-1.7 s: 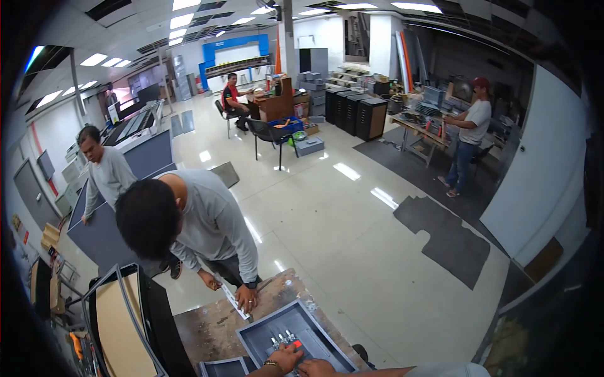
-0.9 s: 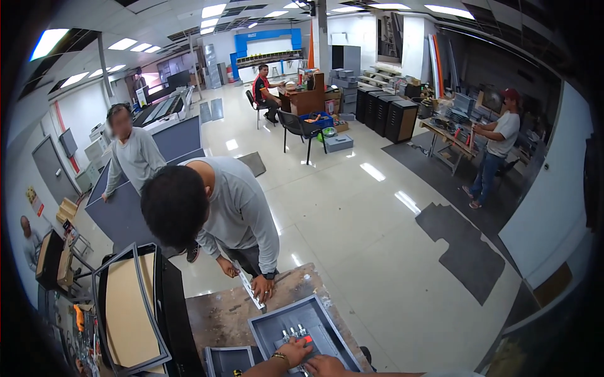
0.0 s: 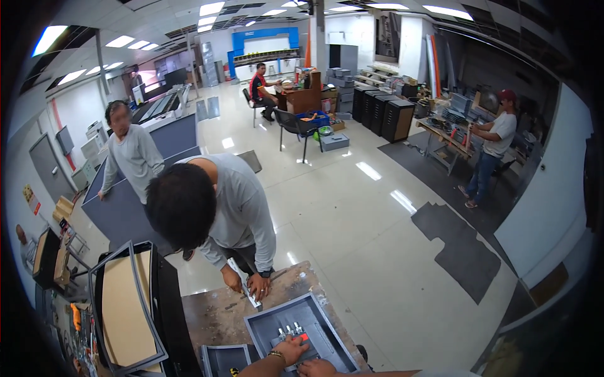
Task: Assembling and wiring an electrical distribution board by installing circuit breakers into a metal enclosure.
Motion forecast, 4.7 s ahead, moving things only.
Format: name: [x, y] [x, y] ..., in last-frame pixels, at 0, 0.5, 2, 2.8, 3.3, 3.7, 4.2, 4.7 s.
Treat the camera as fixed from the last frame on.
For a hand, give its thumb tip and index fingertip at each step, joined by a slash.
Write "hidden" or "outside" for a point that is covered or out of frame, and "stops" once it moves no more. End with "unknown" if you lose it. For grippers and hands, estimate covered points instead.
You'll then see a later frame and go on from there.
thin metal rod: hidden hidden [331, 355] [324, 358] [320, 359] [313, 359] hidden hidden
right hand: [302, 367]/[304, 365] [294, 373]/[295, 370] [326, 358]/[325, 356] unknown

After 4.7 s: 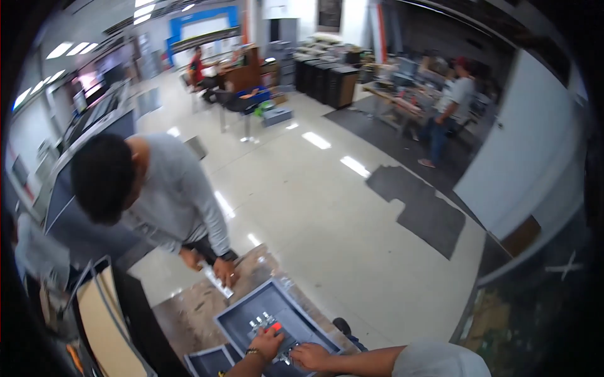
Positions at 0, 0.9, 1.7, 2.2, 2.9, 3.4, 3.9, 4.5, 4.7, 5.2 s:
thin metal rod: hidden hidden hidden hidden hidden [298, 305] [285, 311] [276, 320] [273, 325] hidden
right hand: [296, 351]/[297, 350] [298, 356]/[298, 354] [296, 350]/[299, 350] [296, 349]/[297, 348] [298, 351]/[297, 350] [290, 315]/[288, 313] [281, 317]/[278, 316] [277, 322]/[276, 321] [274, 326]/[275, 325] [275, 329]/[277, 328]

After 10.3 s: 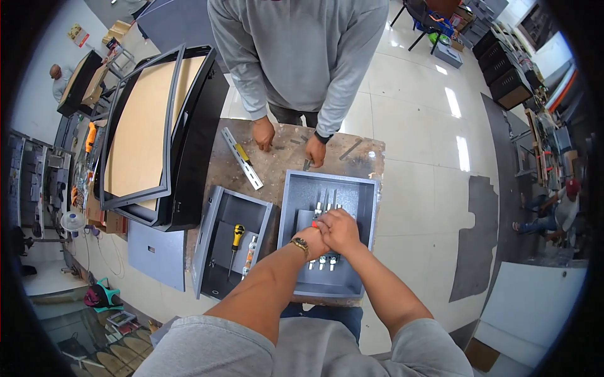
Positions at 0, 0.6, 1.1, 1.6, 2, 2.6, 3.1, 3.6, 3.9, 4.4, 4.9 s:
thin metal rod: hidden [401, 219] [430, 277] [388, 276] [346, 273] [273, 261] hidden hidden hidden hidden hidden
left hand: [322, 244]/[322, 241] [330, 239]/[332, 236] [286, 308]/[276, 291] [230, 339]/[225, 335] [191, 327]/[189, 323] [180, 321]/[177, 314] [179, 330]/[176, 324] [195, 337]/[195, 334] [202, 341]/[203, 340] [184, 325]/[184, 322] [193, 324]/[194, 322]
right hand: [325, 217]/[325, 217] [381, 225]/[378, 222] [427, 281]/[427, 281] [353, 299]/[356, 297] [280, 288]/[282, 285] [269, 277]/[271, 271] [285, 282]/[288, 279] [275, 267]/[276, 263] [270, 290]/[271, 288] [257, 286]/[270, 289] [275, 301]/[290, 294]

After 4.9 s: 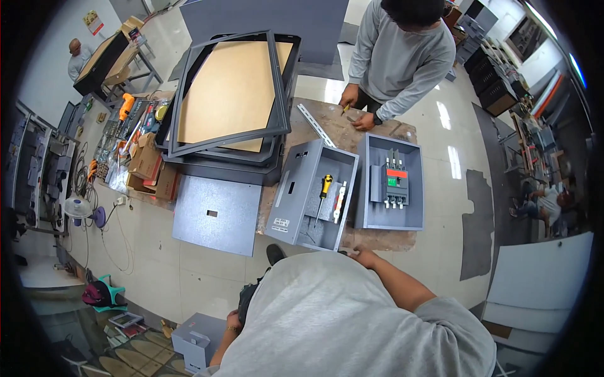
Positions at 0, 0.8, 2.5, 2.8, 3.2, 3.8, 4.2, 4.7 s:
dark pencil-like scriber: hidden hidden hidden hidden [150, 136] [103, 133] [113, 259] [326, 337]
left hand: [242, 308]/[239, 308] [220, 284]/[218, 280] [190, 344]/[192, 343] [172, 344]/[173, 343] [119, 324]/[122, 323] [94, 264]/[97, 262] [106, 248]/[110, 247] [152, 289]/[158, 288]
right hand: [347, 253]/[355, 248] [360, 270]/[363, 271] [162, 257]/[162, 251] [130, 184]/[132, 178] [145, 140]/[154, 138] [99, 139]/[106, 122] [104, 246]/[107, 241] [321, 329]/[330, 334]

